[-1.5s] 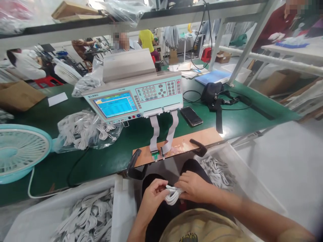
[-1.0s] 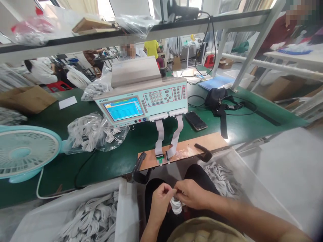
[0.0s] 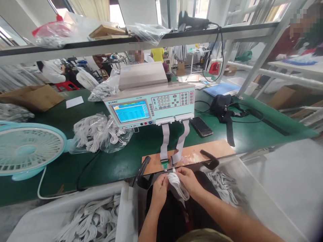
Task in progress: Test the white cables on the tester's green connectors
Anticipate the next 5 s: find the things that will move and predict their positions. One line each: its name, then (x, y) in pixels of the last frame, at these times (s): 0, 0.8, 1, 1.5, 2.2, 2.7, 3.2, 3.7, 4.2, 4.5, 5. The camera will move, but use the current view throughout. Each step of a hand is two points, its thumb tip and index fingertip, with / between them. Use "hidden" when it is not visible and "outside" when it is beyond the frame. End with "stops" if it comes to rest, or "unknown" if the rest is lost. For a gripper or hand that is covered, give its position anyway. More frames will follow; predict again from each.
coiled white cable: (178, 186) (176, 182) (174, 184) (175, 184) (174, 184) (175, 185) (208, 190) hidden hidden hidden hidden
coiled white cable: hidden hidden hidden hidden hidden (170, 199) (180, 204) (189, 203) (189, 192) (191, 204) (181, 191)
coiled white cable: hidden hidden hidden hidden hidden (162, 195) (174, 210) (179, 212) (180, 211) stops
left hand: (168, 176)/(172, 181) (166, 172)/(171, 177) (159, 180)/(161, 181) outside unknown
right hand: (174, 172)/(177, 177) (173, 175)/(174, 174) (172, 177)/(173, 172) (172, 176)/(173, 172) (172, 174)/(172, 173) (173, 171)/(175, 175) (202, 182)/(204, 184) (193, 207)/(189, 204) (190, 195)/(190, 193) (191, 202)/(188, 190) (181, 178)/(182, 182)

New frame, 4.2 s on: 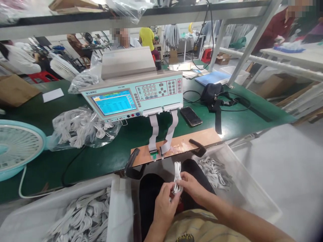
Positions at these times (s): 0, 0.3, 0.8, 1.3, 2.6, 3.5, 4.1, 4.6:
coiled white cable: (177, 178) (179, 189) (169, 178) (164, 174) (163, 174) (193, 178) hidden hidden
coiled white cable: (168, 196) (168, 196) (169, 195) (157, 188) (155, 184) (162, 193) (177, 191) (170, 190)
left hand: (178, 193)/(178, 187) (174, 192)/(178, 191) (164, 176)/(164, 174) (158, 167)/(160, 172) (156, 161)/(159, 166) (152, 178)/(155, 185) (170, 188)/(168, 182) (168, 179)/(165, 180)
right hand: (177, 181)/(178, 179) (179, 187)/(177, 177) (169, 166)/(170, 170) (163, 161)/(166, 165) (160, 160)/(160, 165) (188, 169)/(190, 171) (173, 185)/(172, 186) (169, 178)/(164, 181)

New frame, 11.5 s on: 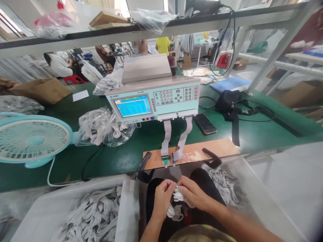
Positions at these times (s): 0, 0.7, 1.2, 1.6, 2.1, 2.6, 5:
coiled white cable: (178, 196) (177, 182) (176, 185) (175, 185) (175, 185) (176, 184) hidden
coiled white cable: (175, 212) (176, 206) (171, 201) (170, 198) (174, 198) (174, 197) hidden
left hand: (175, 183)/(174, 190) (172, 174)/(173, 174) (168, 172)/(169, 179) stops
right hand: (180, 186)/(181, 192) (175, 170)/(179, 175) (173, 168)/(177, 173) (173, 169)/(177, 174) (173, 169)/(175, 174) (173, 169)/(174, 173) unknown

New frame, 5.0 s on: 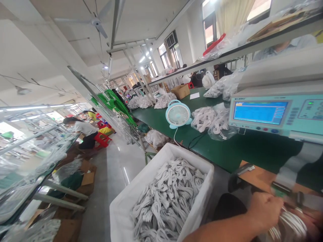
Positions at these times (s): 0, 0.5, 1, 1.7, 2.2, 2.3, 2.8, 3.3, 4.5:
coiled white cable: hidden hidden outside outside (298, 236) (298, 234) (300, 233) (297, 228) (289, 223)

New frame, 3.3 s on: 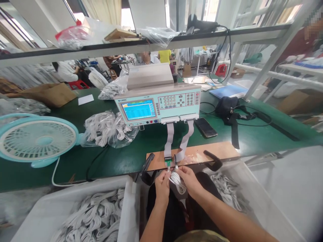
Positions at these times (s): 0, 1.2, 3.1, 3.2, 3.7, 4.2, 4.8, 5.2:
coiled white cable: (177, 181) (175, 181) (175, 181) (175, 180) (184, 194) hidden hidden hidden
coiled white cable: hidden hidden (150, 207) (165, 197) (176, 192) (191, 195) (197, 197) (184, 208)
coiled white cable: hidden hidden (130, 207) (149, 193) (166, 186) (187, 206) (186, 205) (172, 194)
left hand: (171, 172)/(172, 178) (110, 232)/(105, 230) (139, 192)/(136, 190) (157, 181)/(155, 178) (175, 175)/(173, 177) (192, 184)/(191, 183) (195, 203)/(195, 203) (182, 187)/(179, 188)
right hand: (175, 169)/(178, 173) (173, 172)/(175, 172) (176, 168)/(177, 174) (176, 168)/(178, 175) (179, 175)/(183, 181) (194, 201)/(192, 191) (190, 186)/(191, 181) (185, 199)/(181, 200)

